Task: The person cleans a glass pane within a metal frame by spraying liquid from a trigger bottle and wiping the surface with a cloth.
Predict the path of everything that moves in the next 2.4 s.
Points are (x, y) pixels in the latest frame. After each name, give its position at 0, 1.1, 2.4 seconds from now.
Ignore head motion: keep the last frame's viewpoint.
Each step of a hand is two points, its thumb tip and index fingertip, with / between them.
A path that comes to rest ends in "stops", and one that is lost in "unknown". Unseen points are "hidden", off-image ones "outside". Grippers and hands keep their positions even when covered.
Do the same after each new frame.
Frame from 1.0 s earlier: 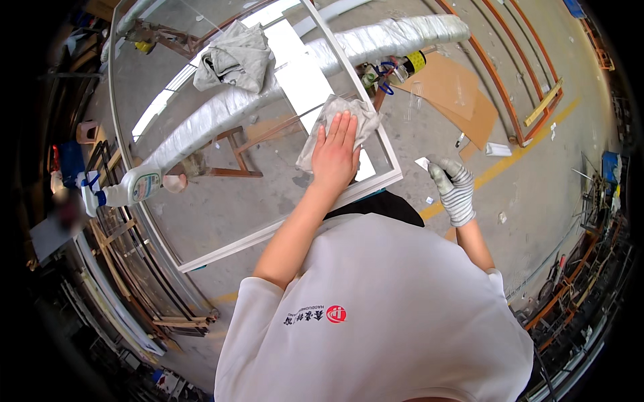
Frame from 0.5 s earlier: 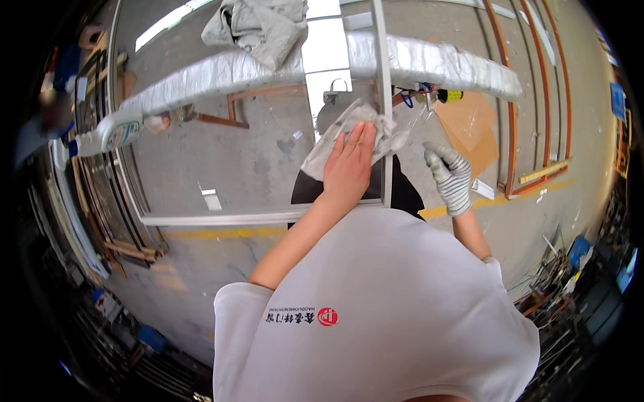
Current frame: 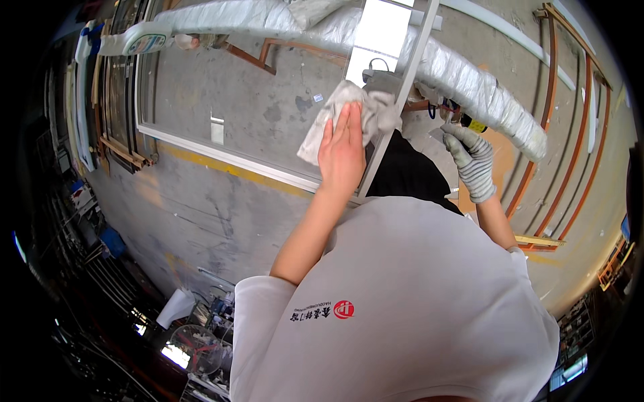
light grey wiping cloth: (345, 119) (257, 124) (257, 124)
small metal scraper blade: (437, 134) (363, 164) (354, 172)
left hand: (352, 142)/(353, 107) (301, 138)/(264, 117) (266, 215)/(260, 206)
right hand: (448, 140)/(444, 129) (375, 157)/(370, 154) (361, 162)/(352, 162)

